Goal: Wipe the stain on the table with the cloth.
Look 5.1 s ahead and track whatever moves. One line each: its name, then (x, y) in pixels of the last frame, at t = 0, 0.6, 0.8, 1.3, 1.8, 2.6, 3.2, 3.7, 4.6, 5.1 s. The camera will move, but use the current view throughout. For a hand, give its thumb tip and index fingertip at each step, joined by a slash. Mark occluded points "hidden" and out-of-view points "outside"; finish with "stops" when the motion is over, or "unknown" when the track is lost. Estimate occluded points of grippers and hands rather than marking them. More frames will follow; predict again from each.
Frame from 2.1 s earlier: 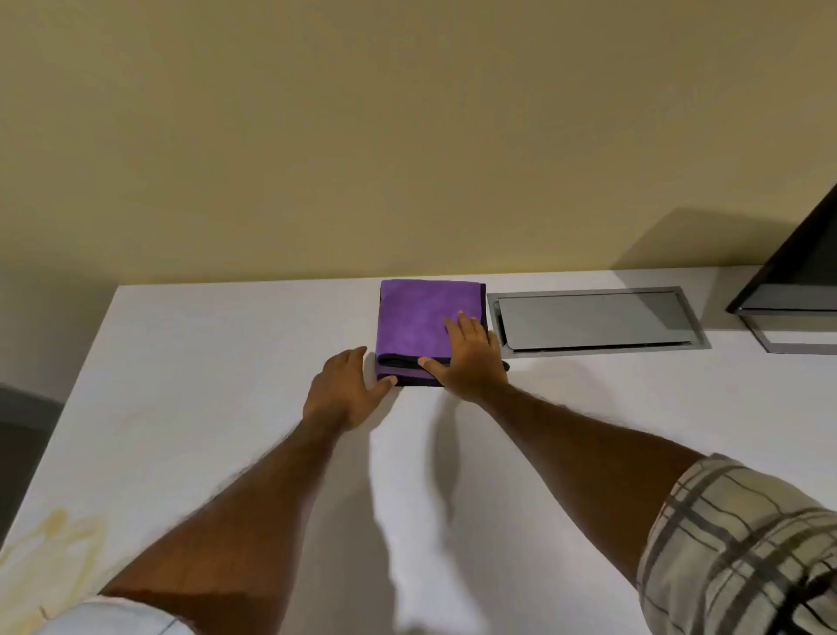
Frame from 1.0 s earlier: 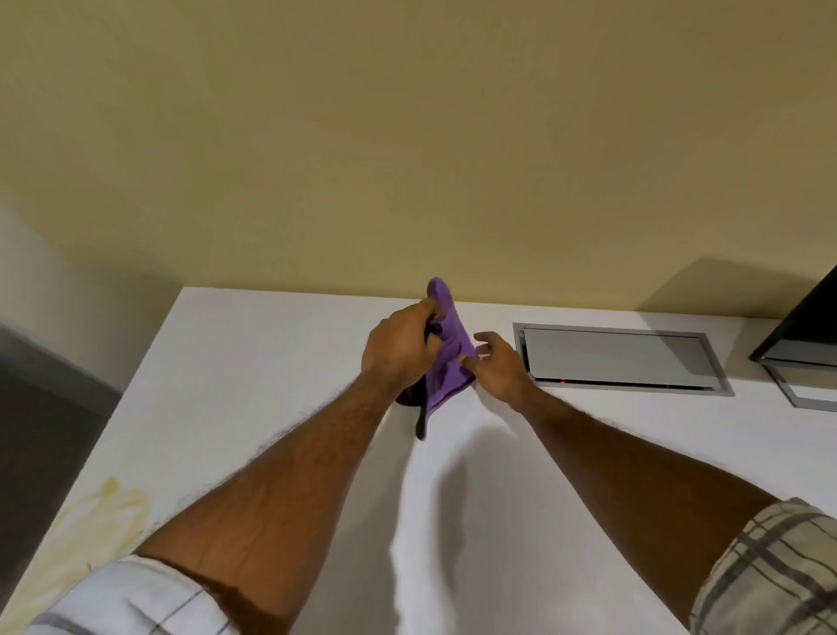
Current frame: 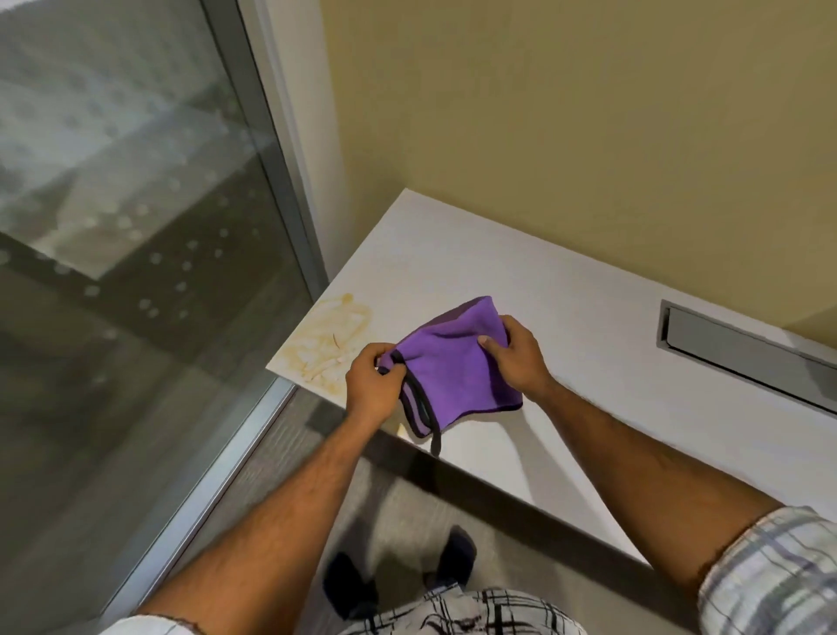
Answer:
purple cloth with black trim: (454, 368) (403, 404) (406, 400) (407, 400) (417, 393) (416, 420) (414, 422) (408, 417) (384, 407) (383, 407)
left hand: (395, 369)/(392, 356) (358, 408)/(352, 400) (356, 409)/(355, 404) (322, 424)/(314, 406) (274, 439)/(248, 414) (260, 457)/(240, 434) (240, 474)/(225, 446) (247, 467)/(224, 434) (270, 470)/(250, 431) (275, 493)/(258, 437)
right hand: (478, 337)/(482, 326) (420, 366)/(425, 358) (406, 375)/(422, 354) (356, 386)/(387, 356) (384, 364)/(400, 344) (398, 450)/(365, 411) (398, 443)/(354, 413) (399, 443)/(354, 414) (376, 444)/(339, 408) (365, 433)/(331, 403)

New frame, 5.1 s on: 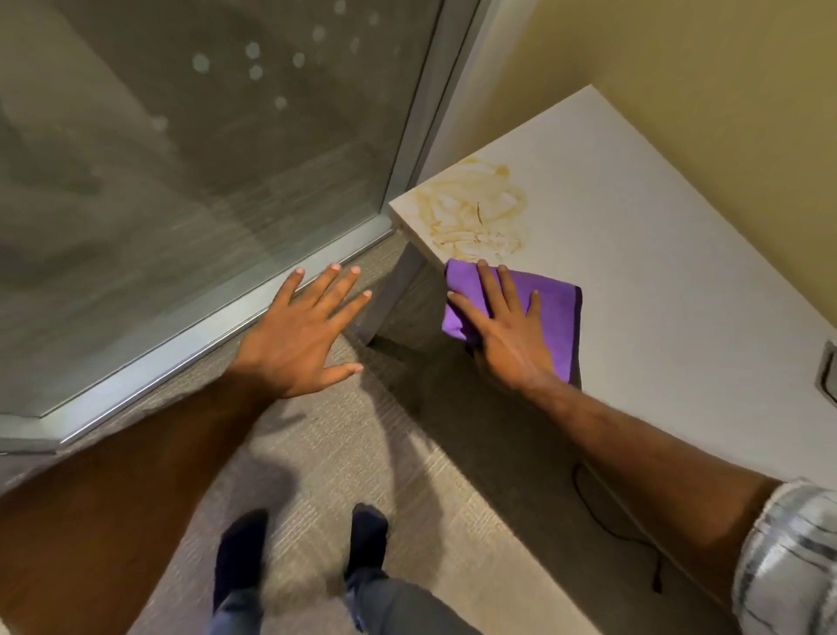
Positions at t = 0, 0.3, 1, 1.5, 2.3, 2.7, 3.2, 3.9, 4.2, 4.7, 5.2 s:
purple cloth with black trim: (514, 318) (537, 351) (506, 305) (489, 301) (474, 276) (478, 276) (500, 274) (502, 259) (528, 230) (510, 201) (478, 201)
left hand: (366, 360)/(363, 283) (327, 350)/(333, 276) (322, 323)/(331, 256) (331, 299)/(333, 237) (318, 311)/(322, 249) (325, 300)/(329, 236) (346, 281)/(351, 220) (360, 226)/(347, 171) (360, 228)/(351, 175) (357, 258)/(353, 199) (346, 269)/(340, 209)
right hand: (475, 339)/(456, 284) (500, 377)/(484, 314) (453, 314)/(475, 257) (448, 314)/(438, 260) (424, 271)/(449, 227) (445, 222)/(477, 210) (478, 215)/(506, 212) (485, 224)/(500, 205) (511, 187)/(534, 180) (475, 159)/(510, 144) (436, 166)/(463, 144)

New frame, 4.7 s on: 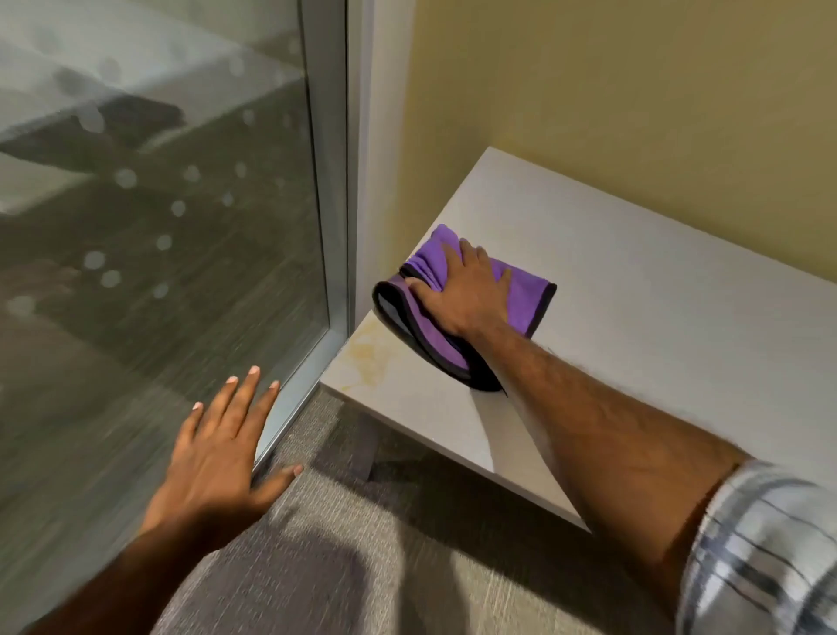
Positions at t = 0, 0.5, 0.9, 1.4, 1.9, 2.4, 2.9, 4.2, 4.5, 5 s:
purple cloth with black trim: (463, 304) (427, 322) (391, 374) (409, 374) (459, 412) (398, 407) (562, 464) (472, 277) (464, 267) (399, 319)
left hand: (303, 465)/(275, 382) (293, 485)/(263, 400) (283, 491)/(263, 420) (255, 519)/(239, 435) (206, 492)/(209, 397) (231, 492)/(234, 408) (263, 491)/(262, 402) (302, 392)/(285, 355) (297, 385)/(282, 344) (270, 421)/(275, 389)
right hand: (405, 278)/(437, 243) (362, 307)/(385, 265) (343, 432)/(309, 364) (319, 379)/(360, 318) (373, 406)/(424, 350) (379, 445)/(341, 383) (467, 421)/(530, 382) (416, 249)/(439, 222) (403, 256)/(413, 228) (307, 355)/(333, 345)

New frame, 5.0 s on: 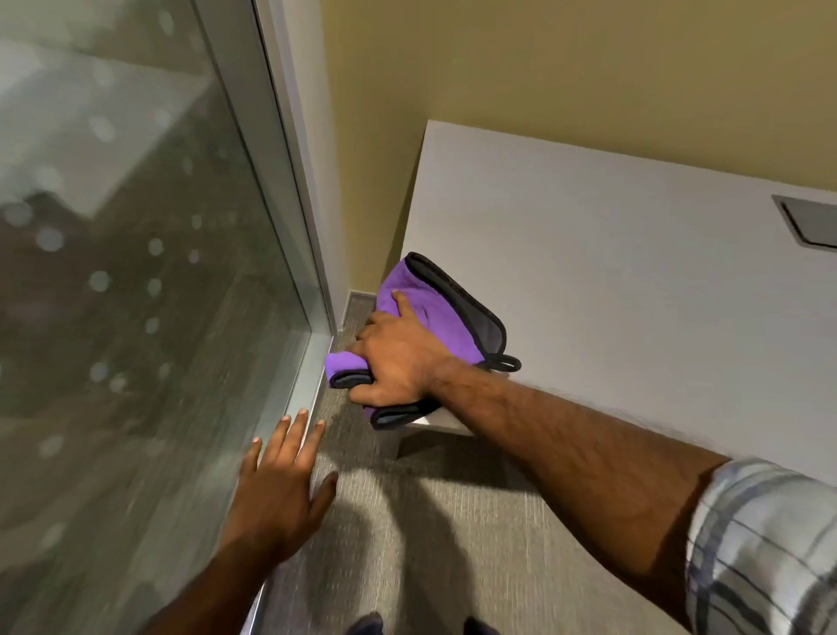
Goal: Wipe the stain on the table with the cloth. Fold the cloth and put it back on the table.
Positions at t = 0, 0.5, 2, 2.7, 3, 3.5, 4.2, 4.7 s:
purple cloth with black trim: (418, 335) (457, 427) outside outside outside outside (767, 198) (737, 214)
left hand: (337, 464)/(318, 428) (326, 461)/(308, 413) outside outside outside outside (733, 143)/(723, 132) (736, 228)/(729, 199)
right hand: (349, 396)/(364, 376) (430, 496)/(413, 481) (744, 559)/outside outside outside outside (809, 171)/(804, 176) (738, 221)/(736, 200)

